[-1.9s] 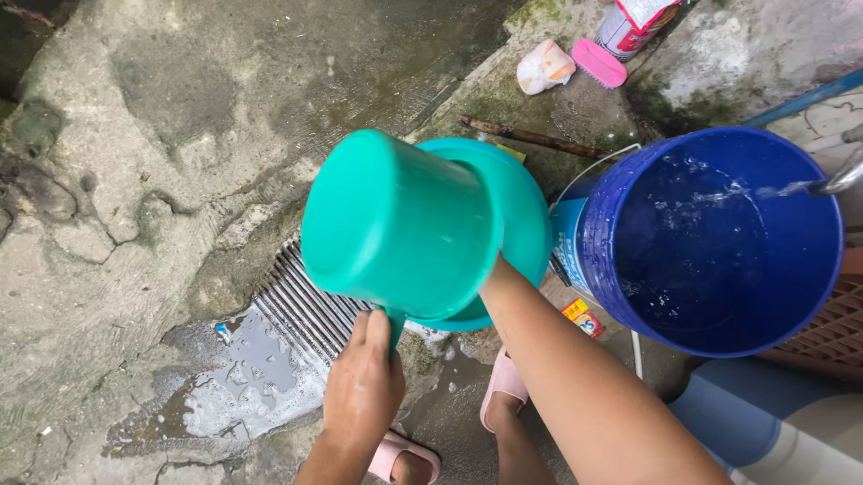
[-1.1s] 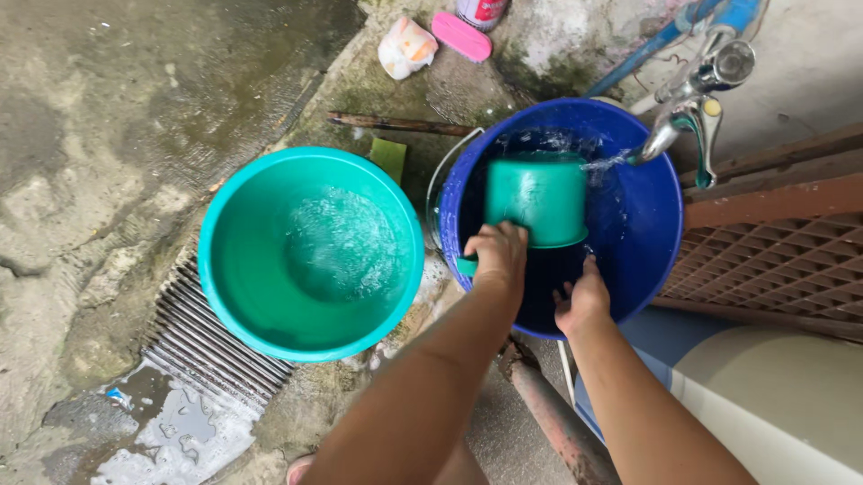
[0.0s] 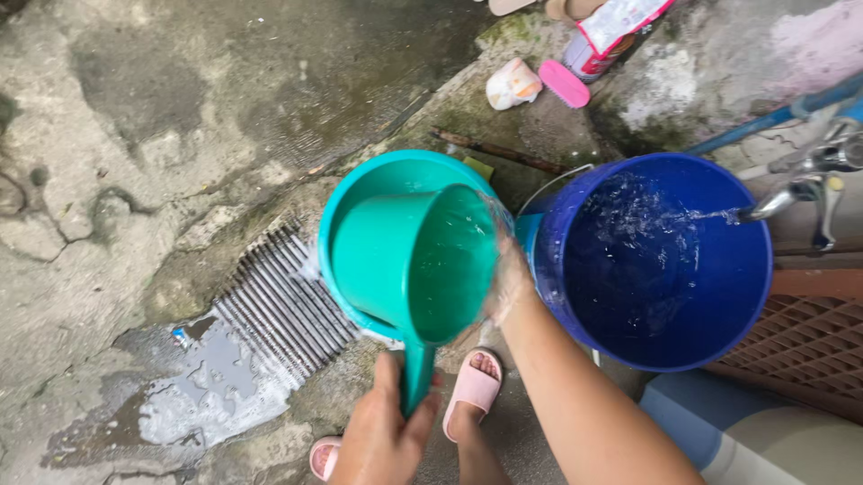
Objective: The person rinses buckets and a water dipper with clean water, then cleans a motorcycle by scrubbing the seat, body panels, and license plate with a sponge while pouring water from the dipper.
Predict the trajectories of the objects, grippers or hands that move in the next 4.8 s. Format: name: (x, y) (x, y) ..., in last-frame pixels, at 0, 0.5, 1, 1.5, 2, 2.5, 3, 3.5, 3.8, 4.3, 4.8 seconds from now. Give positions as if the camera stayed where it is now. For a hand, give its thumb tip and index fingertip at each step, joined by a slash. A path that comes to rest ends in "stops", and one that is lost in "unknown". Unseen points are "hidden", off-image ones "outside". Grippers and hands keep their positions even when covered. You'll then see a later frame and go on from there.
teal plastic water dipper: (415, 265) (298, 260) (600, 252) (607, 250) (678, 288) (499, 254) (351, 215) (669, 240) (613, 238) (695, 273) (563, 251)
left hand: (433, 394)/(414, 367) (335, 391)/(310, 371) (522, 348)/(510, 328) (589, 298)/(579, 269) (643, 318)/(609, 311) (486, 383)/(481, 344) (335, 344)/(337, 320) (565, 289)/(585, 264) (586, 281)/(584, 266) (652, 282)/(619, 276) (504, 346)/(486, 325)
right hand: (493, 229)/(465, 232) (396, 233)/(397, 229) (598, 250)/(587, 234) (666, 301)/(652, 306) (754, 294)/(720, 282) (562, 237)/(533, 234) (415, 243)/(433, 215) (670, 287)/(652, 275) (682, 301)/(652, 299) (747, 294)/(713, 279) (631, 224)/(603, 221)

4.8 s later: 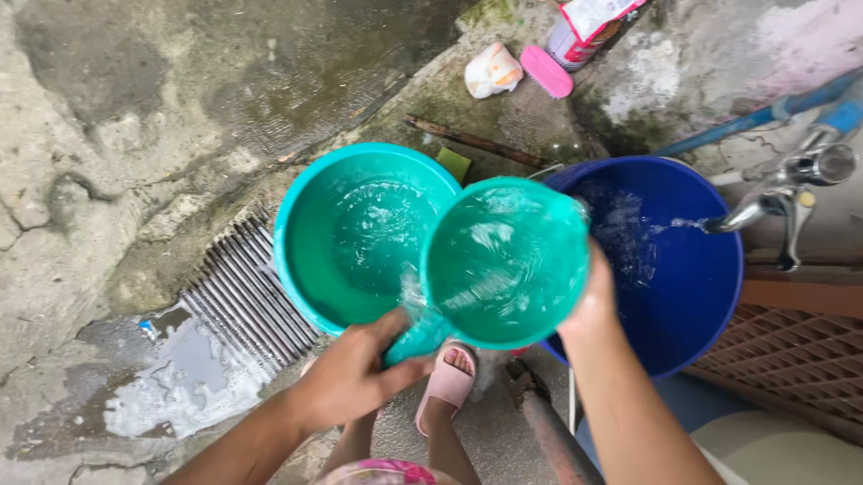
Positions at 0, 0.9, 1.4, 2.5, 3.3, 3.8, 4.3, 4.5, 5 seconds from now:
teal plastic water dipper: (504, 264) (276, 146) (346, 57) (419, 58) (571, 246) (713, 385) (718, 411) (736, 425) outside
green scouring sponge: (453, 164) (453, 164) (443, 161) (515, 123) (605, 429) (596, 394) (608, 390) (605, 396) (600, 397)
left hand: (429, 370)/(415, 345) (267, 260)/(257, 231) (371, 128)/(357, 129) (401, 162)/(384, 149) (528, 281)/(528, 275) (608, 398)/(602, 354) (600, 438)/(599, 400) (584, 431)/(606, 419) (597, 445)/(626, 446)
right hand: (582, 233)/(553, 229) (400, 198)/(416, 186) (451, 164)/(463, 148) (499, 131)/(534, 100) (648, 456)/(622, 400) (630, 389)/(621, 374) (651, 380)/(647, 371) (669, 381)/(648, 365) (664, 385)/(646, 366)

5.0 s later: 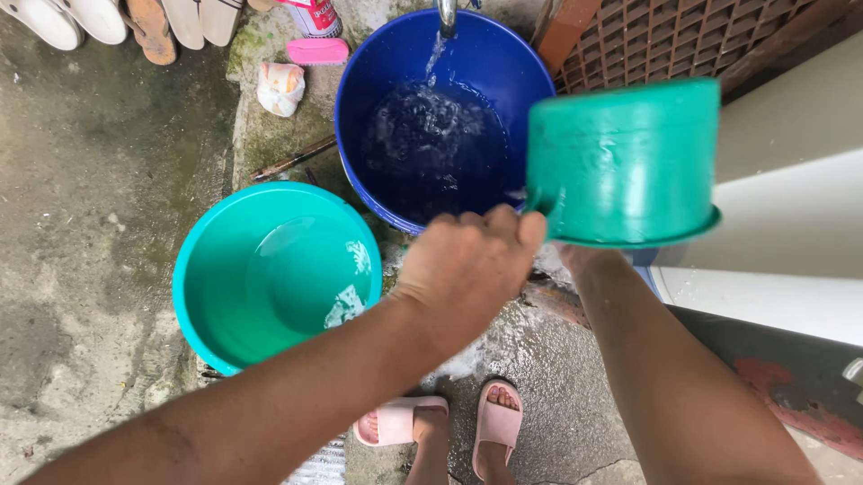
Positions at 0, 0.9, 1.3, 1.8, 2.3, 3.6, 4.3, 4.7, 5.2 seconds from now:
teal plastic water dipper: (623, 167) (494, 134) (546, 138) (637, 153) (429, 115) (543, 156) (436, 130) (447, 180) (496, 123)
green scouring sponge: (556, 236) (554, 243) (557, 231) (556, 232) (556, 234) (557, 247) (552, 233) (535, 234) (510, 259)
left hand: (499, 260)/(510, 239) (450, 205)/(424, 184) (488, 233)/(462, 210) (503, 256)/(516, 230) (405, 172)/(402, 162) (475, 260)/(442, 245) (414, 177)/(412, 166) (445, 202)/(426, 188) (434, 223)/(419, 224)
right hand: (586, 181)/(563, 180) (578, 201)/(567, 211) (570, 197)/(566, 183) (591, 180)/(576, 175) (586, 197)/(562, 214) (572, 189)/(578, 190) (584, 188)/(563, 202) (568, 196)/(530, 209) (525, 218)/(498, 230)

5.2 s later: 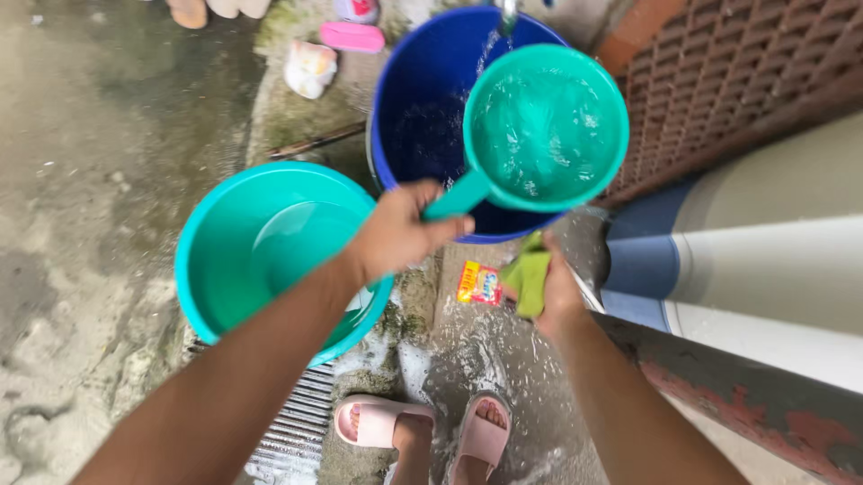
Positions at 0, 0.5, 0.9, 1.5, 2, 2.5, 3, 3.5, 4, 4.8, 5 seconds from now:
teal plastic water dipper: (543, 132) (231, 281) (196, 238) (247, 256) (247, 256) (247, 256) (298, 312) outside outside outside outside
teal plastic basin with wire handle: (283, 264) (283, 264) (283, 264) (298, 261) (287, 263) (271, 278) (320, 335) outside outside outside outside
green scouring sponge: (527, 275) (372, 301) hidden hidden hidden hidden hidden hidden hidden outside outside
left hand: (465, 226)/(448, 225) (231, 427)/(208, 394) (162, 380)/(150, 356) (326, 374)/(330, 322) (316, 333)/(325, 313) (279, 256)/(285, 258) (335, 357)/(312, 331) outside outside outside outside
right hand: (549, 235)/(519, 244) (353, 244)/(341, 247) (291, 254)/(309, 238) (393, 319)/(355, 307) (327, 334)/(332, 317) (290, 342)/(311, 316) (405, 461)/(441, 444) outside outside outside outside

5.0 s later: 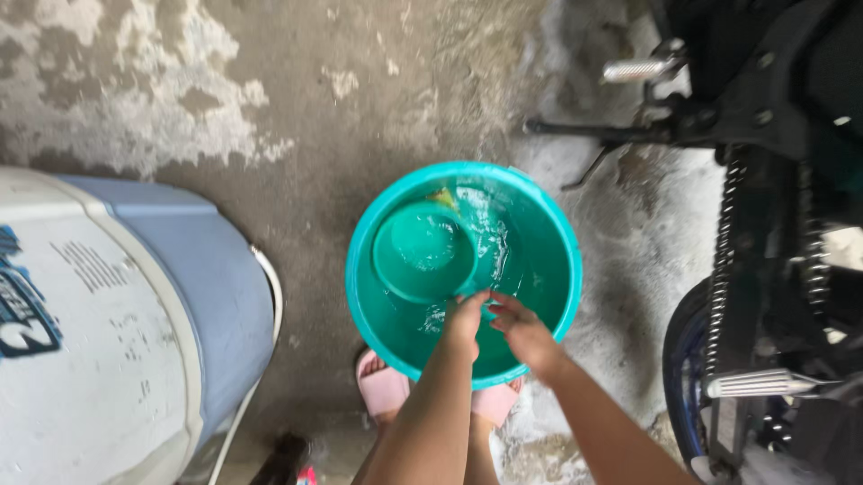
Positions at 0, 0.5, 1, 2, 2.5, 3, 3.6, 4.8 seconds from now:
teal plastic water dipper: (426, 252) (433, 242) (430, 253) (447, 267) hidden hidden hidden hidden
green scouring sponge: (444, 199) hidden hidden (499, 282) outside hidden hidden hidden
left hand: (486, 293)/(479, 289) (470, 295)/(452, 292) (416, 343)/(392, 304) (410, 347)/(398, 335) outside/(758, 376) unknown
right hand: (499, 317)/(497, 289) (482, 315)/(479, 289) (442, 265)/(445, 247) (528, 297)/(511, 283) unknown

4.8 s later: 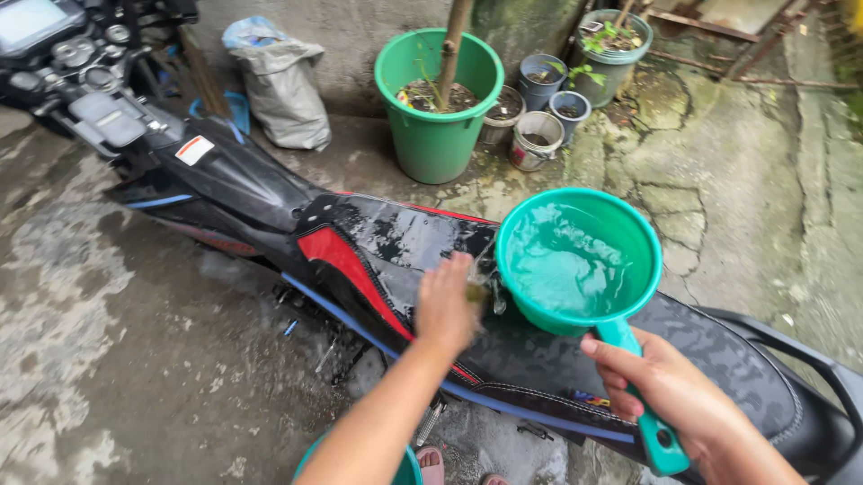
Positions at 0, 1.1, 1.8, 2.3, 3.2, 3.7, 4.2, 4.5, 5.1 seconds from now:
teal plastic water dipper: (578, 263) outside outside outside outside outside outside outside (800, 409)
green scouring sponge: (475, 291) (728, 370) outside outside (803, 432) (798, 440) (762, 441) (661, 446) (520, 404)
left hand: (482, 299)/(465, 253) (738, 400)/(744, 357) outside outside (784, 447)/(806, 438) (770, 451)/(800, 441) (727, 457)/(764, 463) (636, 457)/(662, 456) (504, 420)/(535, 415)
right hand: (585, 342)/(614, 370) outside outside outside outside outside outside outside outside

